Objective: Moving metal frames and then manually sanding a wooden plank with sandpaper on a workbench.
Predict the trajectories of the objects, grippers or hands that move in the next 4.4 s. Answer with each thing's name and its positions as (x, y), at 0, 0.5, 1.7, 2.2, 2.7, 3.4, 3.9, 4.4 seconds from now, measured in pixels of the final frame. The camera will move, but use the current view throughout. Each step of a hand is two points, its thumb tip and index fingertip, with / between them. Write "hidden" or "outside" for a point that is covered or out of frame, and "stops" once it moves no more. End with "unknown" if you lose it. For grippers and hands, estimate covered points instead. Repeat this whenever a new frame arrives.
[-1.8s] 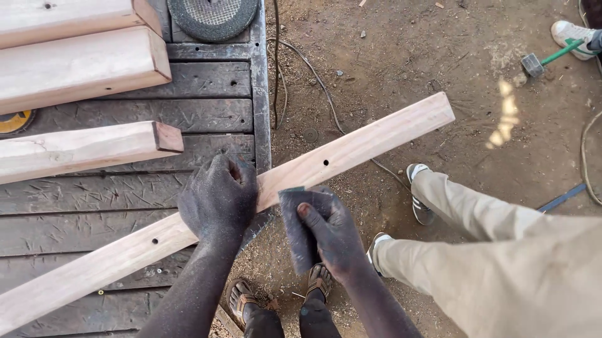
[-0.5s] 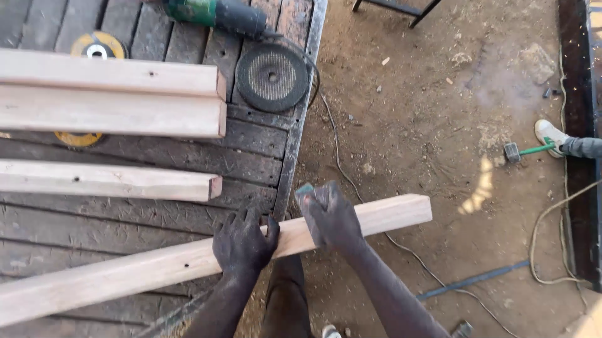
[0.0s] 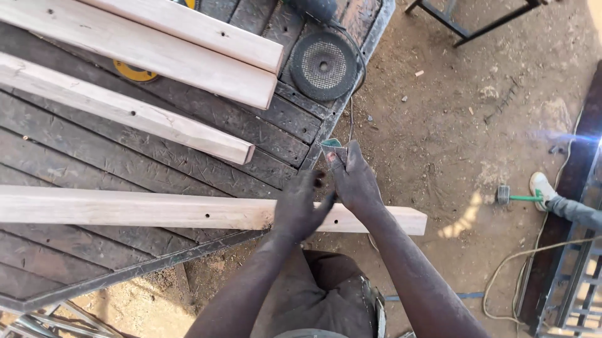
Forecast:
folded sheet of dark sandpaper: (334, 152) (358, 181) (452, 298) outside outside outside outside outside
left hand: (331, 191)/(319, 176) (348, 173)/(349, 172) (444, 287)/(433, 278) outside outside outside outside outside
right hand: (333, 154)/(339, 158) (351, 172)/(347, 152) (457, 320)/(444, 285) outside outside outside outside outside

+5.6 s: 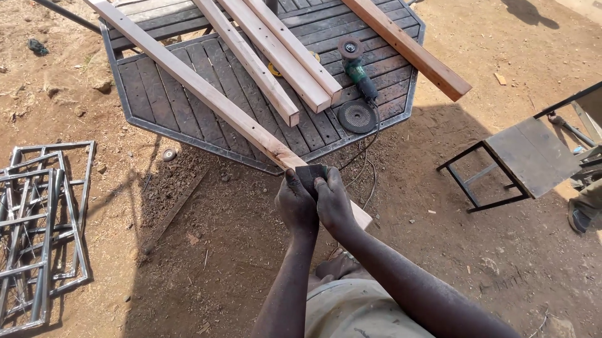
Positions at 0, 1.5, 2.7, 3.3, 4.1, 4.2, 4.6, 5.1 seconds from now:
long pale wooden plank with drilled holes: (202, 89) (312, 174) (311, 174) (306, 170) (308, 172) (308, 167) (305, 163) (310, 172)
folded sheet of dark sandpaper: (310, 178) (335, 198) (351, 211) (319, 193) (333, 200) (322, 187) (318, 184) (347, 200)
left hand: (282, 169)/(299, 180) (278, 146)/(262, 153) (278, 145)/(259, 156) (280, 145)/(265, 157) stops
right hand: (315, 176)/(312, 176) (328, 185)/(339, 184) (341, 201)/(353, 199) (315, 189)/(329, 183) (326, 187)/(339, 183) (317, 179)/(329, 175) (313, 173)/(318, 169) (338, 199)/(346, 191)

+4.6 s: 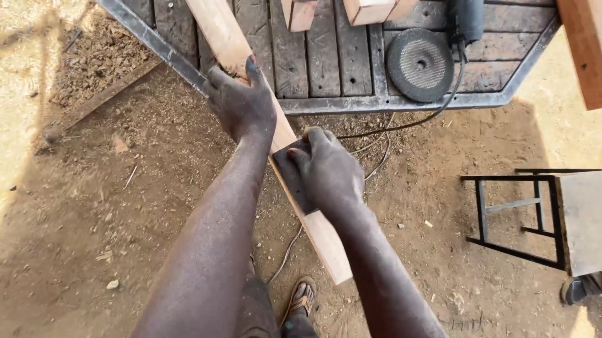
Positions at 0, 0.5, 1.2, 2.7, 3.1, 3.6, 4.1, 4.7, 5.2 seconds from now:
long pale wooden plank with drilled holes: (279, 127) (287, 147) (291, 154) (254, 87) (263, 98) (257, 103) (264, 129) (267, 144) (274, 145)
folded sheet of dark sandpaper: (293, 175) (333, 229) (322, 210) (310, 172) (311, 175) (283, 118) (302, 144) (349, 252) (335, 215)
left hand: (248, 56)/(218, 68) (247, 60)/(216, 65) (245, 91)/(242, 87) (215, 73)/(217, 77) (211, 4)/(189, 24) (232, 37)/(205, 49) (249, 90)/(225, 95) (247, 123)/(227, 124) (260, 89)/(234, 90)
right hand: (292, 149)/(305, 143) (315, 225)/(339, 207) (299, 202)/(327, 195) (283, 160)/(311, 160) (291, 167)/(320, 170) (264, 119)/(292, 117) (287, 146)/(314, 145) (330, 230)/(353, 235) (317, 206)/(347, 208)

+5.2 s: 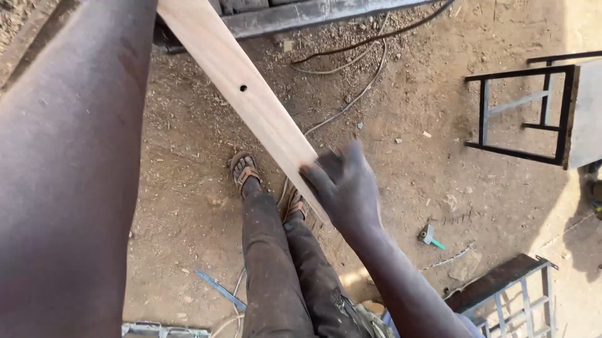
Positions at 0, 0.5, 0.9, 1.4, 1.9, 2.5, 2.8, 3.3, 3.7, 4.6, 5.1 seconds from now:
long pale wooden plank with drilled holes: (245, 94) (207, 50) (213, 45) (243, 77) (221, 57) (223, 54) (228, 53) (231, 65) (235, 64) (217, 47) (218, 42)
folded sheet of dark sandpaper: (325, 173) (341, 210) (347, 200) (327, 172) (238, 66) (297, 136) (262, 80) (280, 114) (328, 144) (246, 69) (243, 87)
left hand: (206, 19)/(174, 26) outside outside outside outside outside outside outside outside outside outside
right hand: (303, 167)/(340, 162) (337, 186)/(335, 181) (333, 192)/(355, 197) (338, 148)/(342, 134) (240, 26)/(255, 28) (299, 106)/(308, 86) (261, 45)/(271, 17) (282, 73)/(287, 70) (329, 114)/(322, 117) (254, 35)/(266, 36) (232, 64)/(249, 65)

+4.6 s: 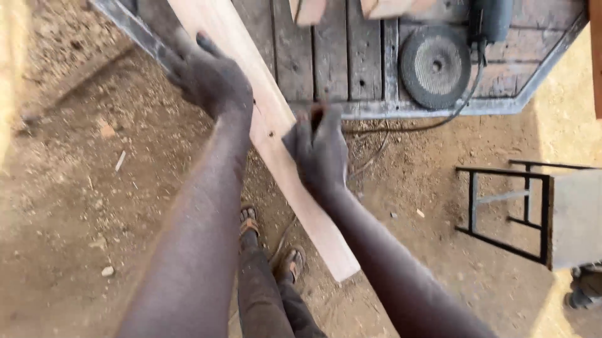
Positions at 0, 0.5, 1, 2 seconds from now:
folded sheet of dark sandpaper: (294, 141) (290, 155) (285, 171) (289, 213)
right hand: (308, 118)/(315, 120) (286, 136)/(299, 139) (262, 167)/(277, 164) (273, 202)/(287, 206)

